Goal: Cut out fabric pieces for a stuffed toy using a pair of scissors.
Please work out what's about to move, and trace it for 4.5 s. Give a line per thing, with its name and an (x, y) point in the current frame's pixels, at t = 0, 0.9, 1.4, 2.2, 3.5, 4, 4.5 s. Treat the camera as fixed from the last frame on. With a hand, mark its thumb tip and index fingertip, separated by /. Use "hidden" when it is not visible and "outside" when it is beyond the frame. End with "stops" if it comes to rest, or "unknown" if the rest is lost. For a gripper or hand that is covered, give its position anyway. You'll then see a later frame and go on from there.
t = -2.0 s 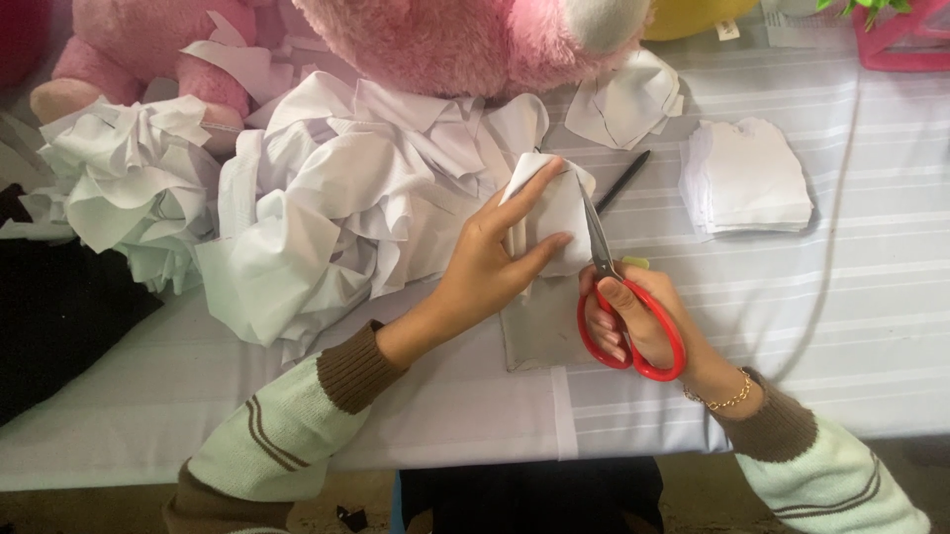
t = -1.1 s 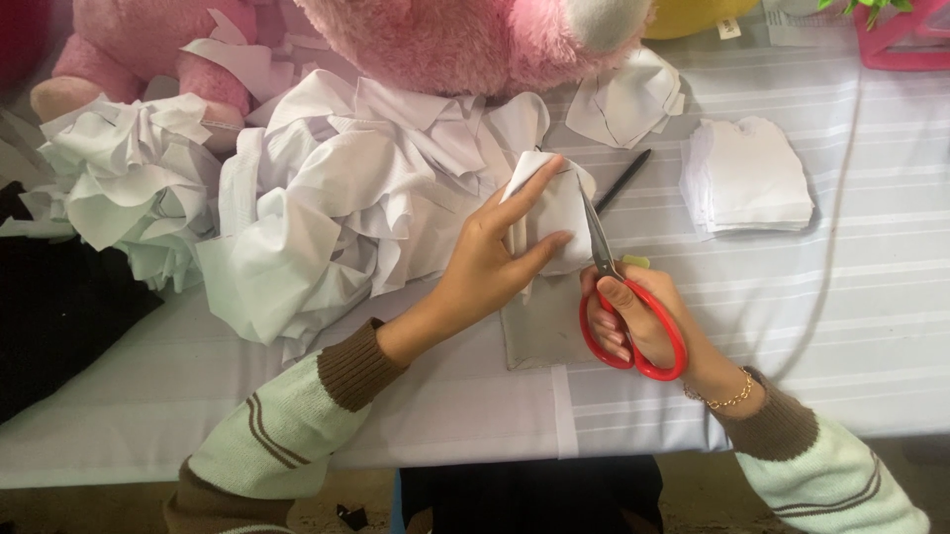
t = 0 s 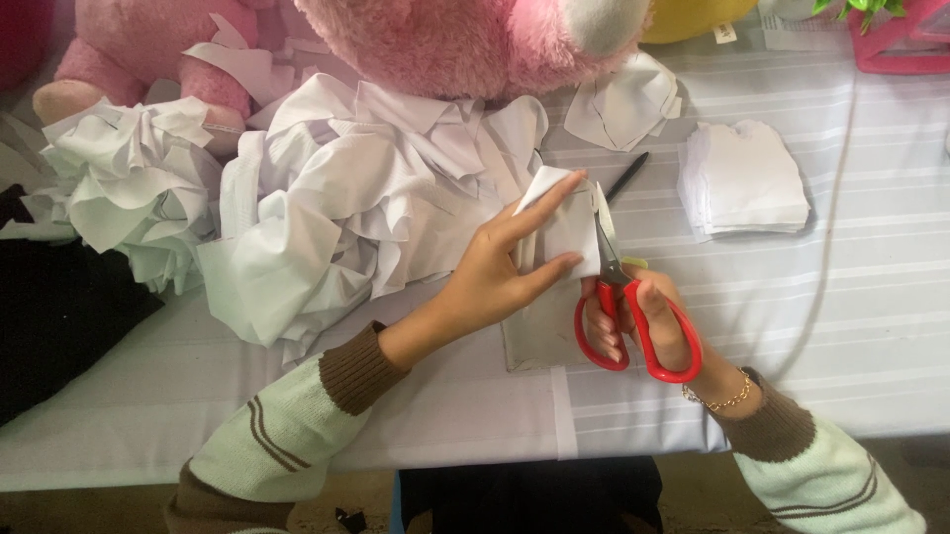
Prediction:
red-handled scissors: (622, 294) (623, 292) (625, 286) (649, 275) (608, 300) stops
white marked fabric piece: (561, 225) (566, 231) (553, 218) (576, 254) (532, 201) (546, 217) (545, 218)
left hand: (579, 263)/(576, 169) (582, 270)/(583, 178) (562, 238)/(554, 158) (555, 233)/(542, 153) (546, 212)/(543, 157) (561, 238)/(565, 174) (562, 236)/(564, 173)
right hand: (655, 278)/(584, 305) (631, 269)/(607, 324) (631, 262)/(591, 280) (625, 258)/(619, 255) (628, 293)/(568, 306) stops

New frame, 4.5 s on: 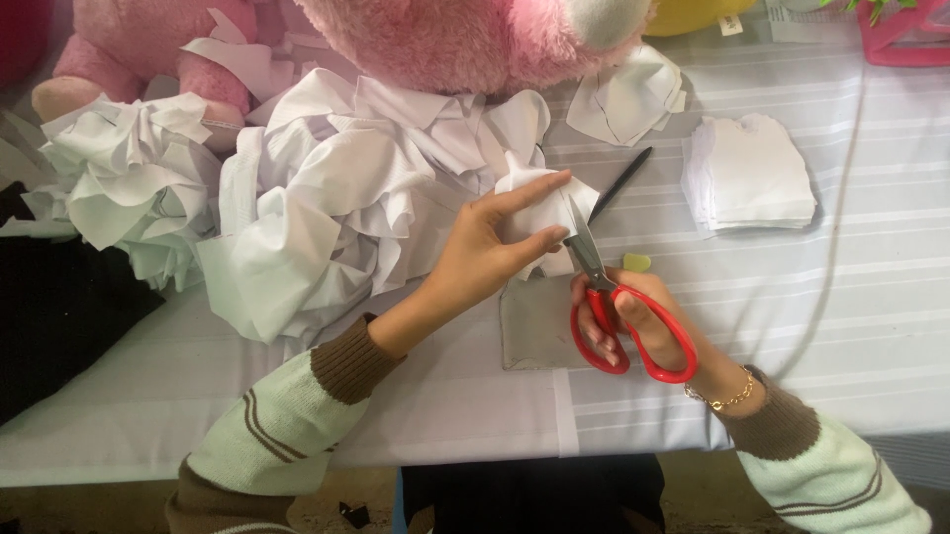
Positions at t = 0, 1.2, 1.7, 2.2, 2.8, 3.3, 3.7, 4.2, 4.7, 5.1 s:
white marked fabric piece: (546, 214) (544, 205) (544, 203) (539, 193) (566, 217) (562, 216) (560, 216) (558, 216) (554, 214) (568, 227)
left hand: (563, 232)/(565, 168) (564, 230)/(559, 154) (565, 230)/(558, 149) (560, 225)/(544, 133) (581, 273)/(576, 162) (581, 268)/(567, 159) (581, 268)/(567, 157) (581, 268)/(570, 158) (568, 244)/(562, 155) (581, 264)/(571, 160)
right hand: (624, 292)/(574, 302) (609, 282)/(579, 304) (601, 283)/(580, 308) (626, 283)/(580, 308) (638, 285)/(576, 305) (625, 277)/(581, 309) (615, 279)/(582, 307) (611, 279)/(582, 302) (637, 286)/(575, 303) (636, 283)/(581, 297)

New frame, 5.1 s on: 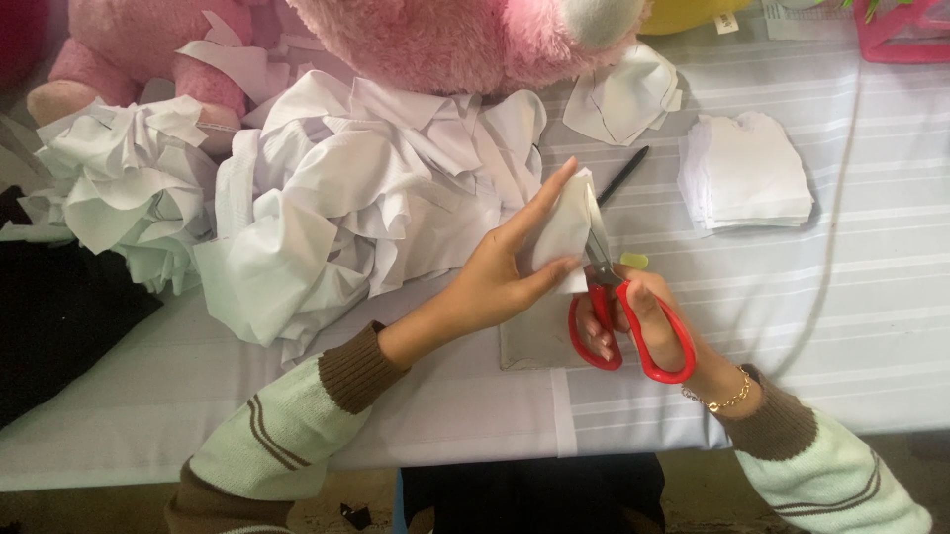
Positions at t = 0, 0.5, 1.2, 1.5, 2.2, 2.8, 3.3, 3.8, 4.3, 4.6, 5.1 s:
white marked fabric piece: (564, 227) (563, 238) (561, 246) (559, 246) (551, 249) (550, 245) (550, 242) (550, 241) (552, 241) (554, 252) (555, 262)
left hand: (578, 264)/(567, 160) (565, 243)/(569, 223) (564, 242)/(573, 224) (562, 240)/(570, 224) (557, 228)/(553, 182) (562, 228)/(566, 184) (562, 231)/(564, 175) (559, 234)/(562, 175) (566, 242)/(565, 173) (568, 247)/(555, 157) (566, 254)/(556, 163)
right hand: (634, 282)/(579, 296) (626, 276)/(580, 301) (628, 283)/(575, 300) (625, 282)/(576, 304) (617, 286)/(574, 303) (611, 289)/(572, 306) (604, 286)/(573, 306) (595, 287)/(575, 308) (616, 287)/(574, 309) (620, 288)/(577, 307) (629, 287)/(575, 306)

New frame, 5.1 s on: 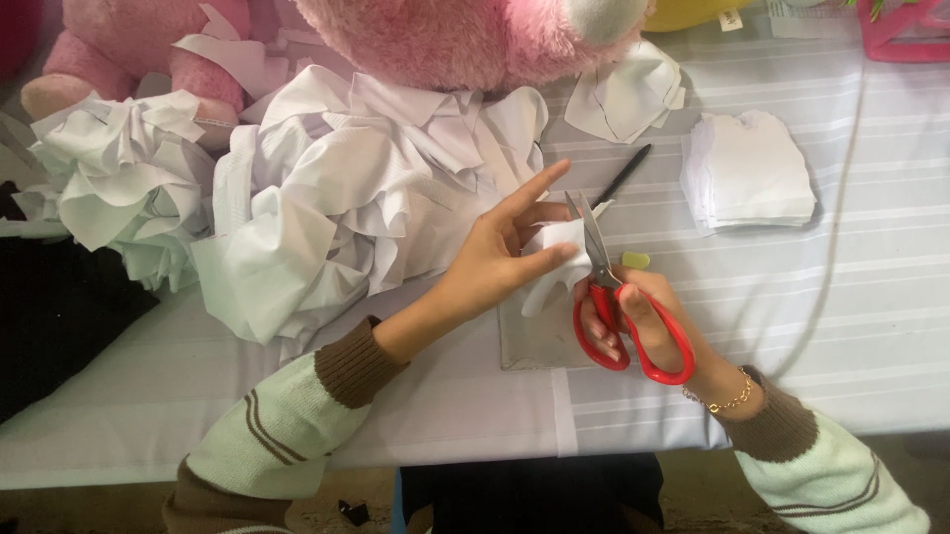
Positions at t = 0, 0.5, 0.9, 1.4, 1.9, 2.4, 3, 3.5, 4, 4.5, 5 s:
red-handled scissors: (615, 294) (619, 284) (583, 321) (572, 304) stops
white marked fabric piece: (557, 260) (531, 208) (518, 179) (545, 298) (574, 335) (794, 124) (732, 146) (749, 164) stops
white marked fabric piece: (625, 92) (625, 92) (625, 92) (625, 92) (625, 92) (625, 92) (625, 92) (625, 92) (625, 92) (625, 83) (520, 204)
left hand: (569, 251)/(559, 160) (519, 183)/(500, 133) (482, 149)/(494, 133) (563, 239)/(575, 244) (592, 311)/(603, 314) (604, 359)/(616, 375) (603, 359)/(617, 373) (602, 358)/(618, 372) (602, 363)/(616, 379) (600, 353)/(623, 377) (549, 209)/(535, 212)
right hand: (632, 285)/(576, 303) (592, 278)/(582, 285) (569, 328)/(573, 267) (573, 292)/(571, 231) (595, 326)/(581, 305) (835, 86)/(827, 81) (795, 181)/(777, 172) (795, 216)/(760, 192) (699, 167)/(674, 144) (628, 134)/(618, 132) (553, 276)/(539, 274)

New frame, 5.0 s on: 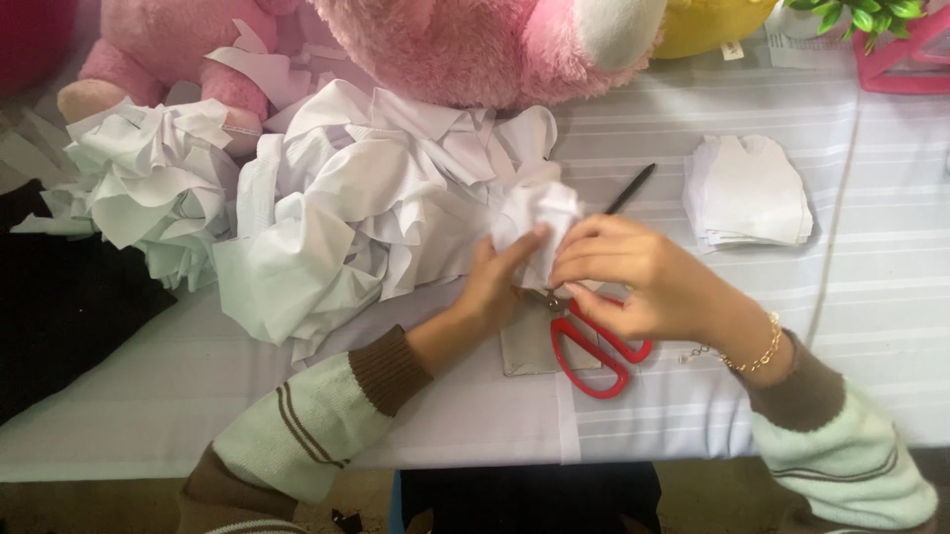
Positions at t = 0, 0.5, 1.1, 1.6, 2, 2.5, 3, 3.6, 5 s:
red-handled scissors: (579, 323) (575, 324) (654, 268) (651, 201) (687, 186) (666, 195) (670, 192) (634, 223) (588, 257)
white marked fabric piece: (534, 218) (531, 208) (521, 176) (557, 213) (579, 242) (544, 232) (556, 231) (513, 167) (500, 159)
triangular white fabric scrap: (591, 258) (591, 258) (584, 282) (588, 297) stops
left hand: (558, 224)/(543, 226) (520, 217)/(513, 198) (502, 161)/(500, 154) (551, 218)/(561, 181) (583, 274)/(558, 262) (536, 188)/(533, 183) (556, 234)/(563, 158) (533, 198)/(529, 134) (496, 160)/(515, 110)
right hand: (562, 288)/(549, 286) (581, 355)/(595, 308) (655, 300)/(607, 260) (588, 222)/(609, 212) (626, 210)/(645, 201) (601, 232)/(627, 212) (602, 221)/(630, 206) (623, 221)/(591, 235) (580, 266)/(553, 282)

